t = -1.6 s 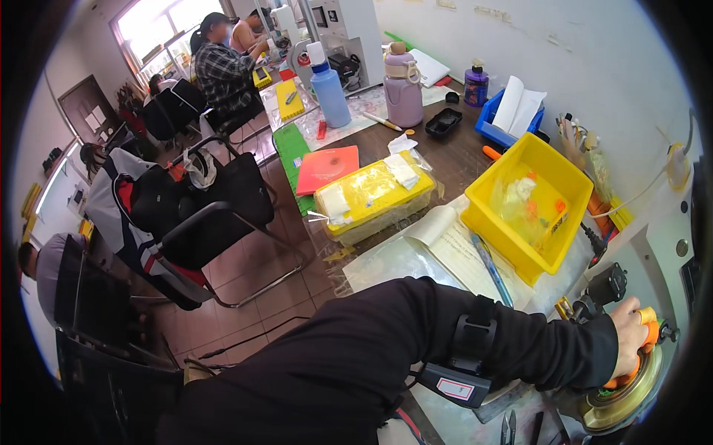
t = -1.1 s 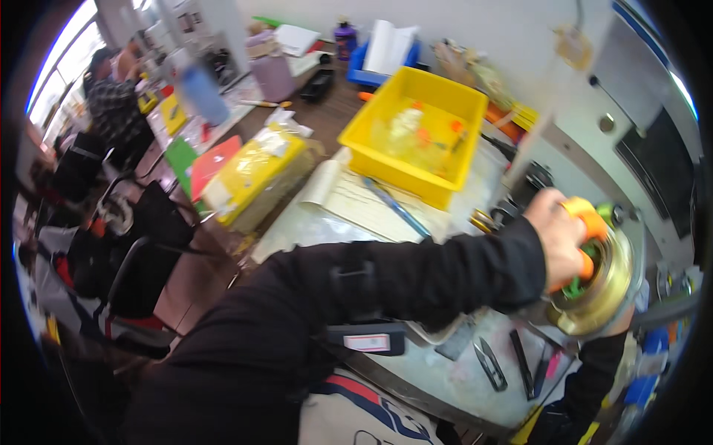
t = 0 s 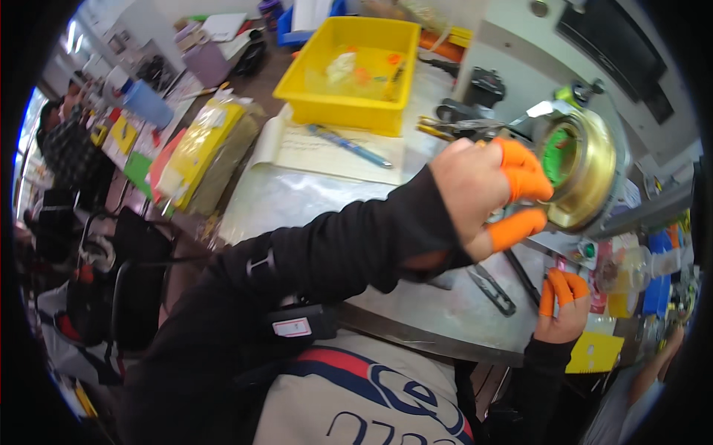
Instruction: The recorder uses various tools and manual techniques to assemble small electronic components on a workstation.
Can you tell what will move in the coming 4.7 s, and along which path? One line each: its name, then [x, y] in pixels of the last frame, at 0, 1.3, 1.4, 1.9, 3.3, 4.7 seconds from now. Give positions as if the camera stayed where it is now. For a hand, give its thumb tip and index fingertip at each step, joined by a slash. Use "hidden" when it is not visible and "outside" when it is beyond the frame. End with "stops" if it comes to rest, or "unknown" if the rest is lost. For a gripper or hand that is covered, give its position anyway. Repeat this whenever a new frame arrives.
left hand: [524, 215]/[538, 191] [515, 300]/[542, 295] [525, 320]/[552, 317] [536, 326]/[548, 322] unknown
right hand: [550, 287]/[557, 270] [545, 326]/[552, 315] [543, 331]/[551, 319] [552, 334]/[556, 313] [302, 197]/[273, 139] [174, 304]/[145, 294]

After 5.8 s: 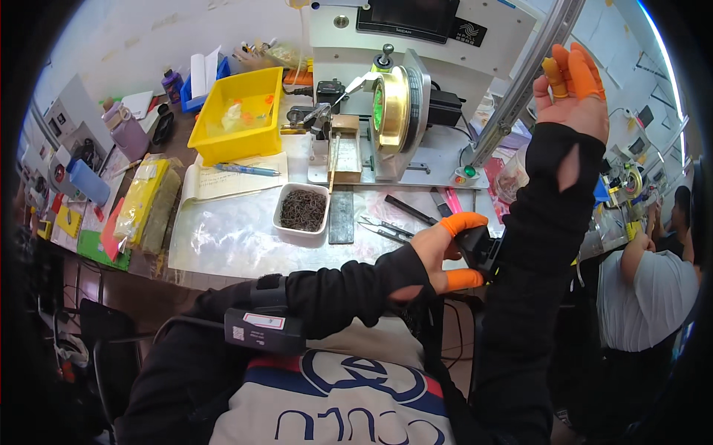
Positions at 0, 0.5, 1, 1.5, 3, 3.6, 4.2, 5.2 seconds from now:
left hand: [478, 286]/[486, 226] [479, 294]/[510, 289] [458, 250]/[482, 232] [509, 293]/[545, 260] [273, 125]/[283, 108] [320, 94]/[329, 77] [330, 117]/[341, 101] [282, 112]/[284, 106]
right hand: [569, 59]/[568, 45] [166, 400]/[146, 356] [346, 396]/[329, 379] [357, 270]/[360, 259] [465, 179]/[460, 174] [434, 165]/[440, 152] [470, 182]/[449, 170] [352, 226]/[343, 201]

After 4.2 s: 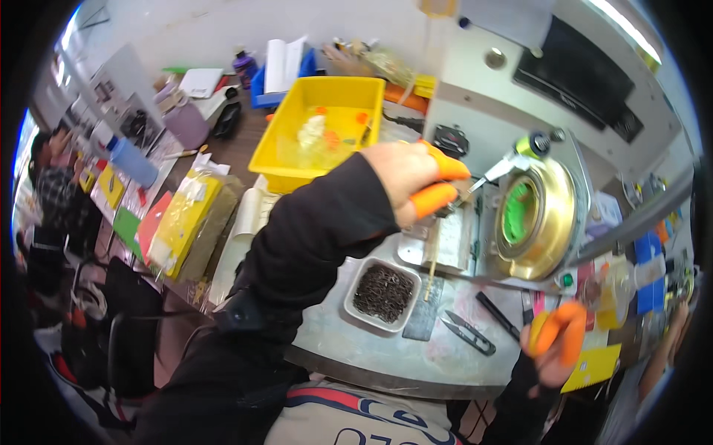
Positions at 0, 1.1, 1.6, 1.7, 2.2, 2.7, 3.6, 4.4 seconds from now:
left hand: [443, 195]/[462, 175] [376, 164]/[379, 153] [356, 211]/[361, 199] [363, 225]/[368, 211] [369, 253]/[375, 237] outside unknown
right hand: [570, 327]/[557, 305] [432, 332]/[432, 307] [385, 300]/[378, 286] [391, 298]/[381, 286] [393, 313]/[386, 296] [470, 352]/[481, 341] [596, 350]/[604, 341] [553, 370]/[544, 350]

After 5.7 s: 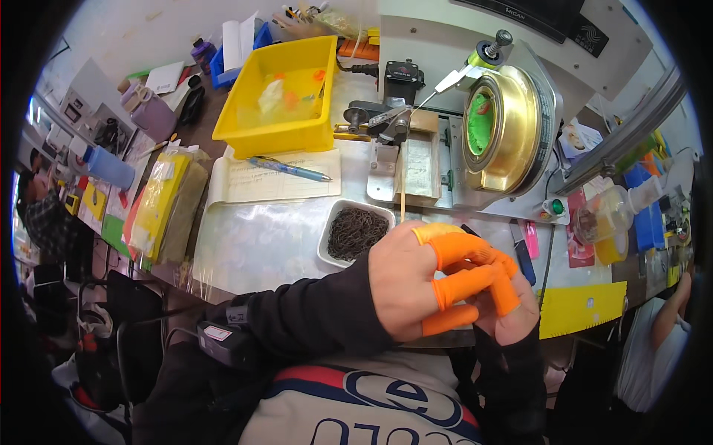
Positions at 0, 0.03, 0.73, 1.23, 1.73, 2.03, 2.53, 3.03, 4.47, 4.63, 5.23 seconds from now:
small dark metal hook: hidden hidden hidden [471, 293] [472, 294] [471, 290] [456, 233] [462, 148] hidden hidden hidden
left hand: [468, 310]/[493, 281] [462, 307]/[488, 280] [456, 310]/[462, 279] [455, 300]/[462, 279] [454, 298]/[456, 279] [456, 299]/[463, 279] [441, 245]/[446, 221] [444, 161]/[446, 138] [491, 172]/[508, 147] [460, 145]/[467, 112] [405, 101]/[396, 63]
right hand: [495, 272]/[472, 249] [495, 270]/[471, 249] [506, 271]/[486, 240] [516, 273]/[496, 241] [523, 281]/[505, 250] [528, 284]/[510, 252] [513, 282]/[489, 246] [503, 285]/[499, 251] unknown

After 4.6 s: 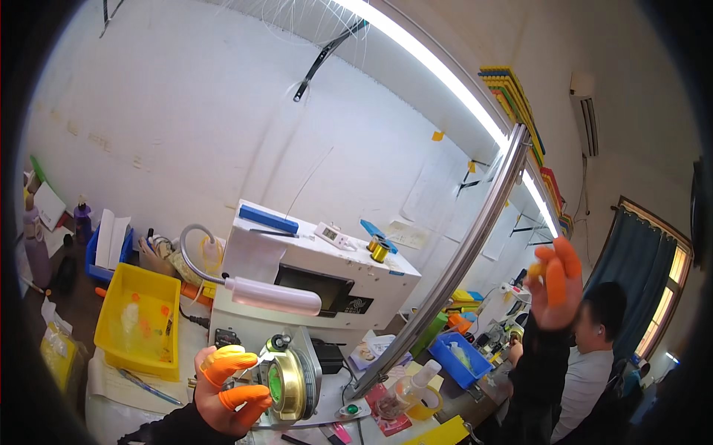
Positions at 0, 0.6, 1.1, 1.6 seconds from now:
left hand: [264, 403]/[264, 394] [235, 383]/[230, 369] [289, 428]/[293, 413] outside
right hand: [551, 266]/[553, 238] [538, 158]/[541, 157] [373, 399]/[363, 383] outside

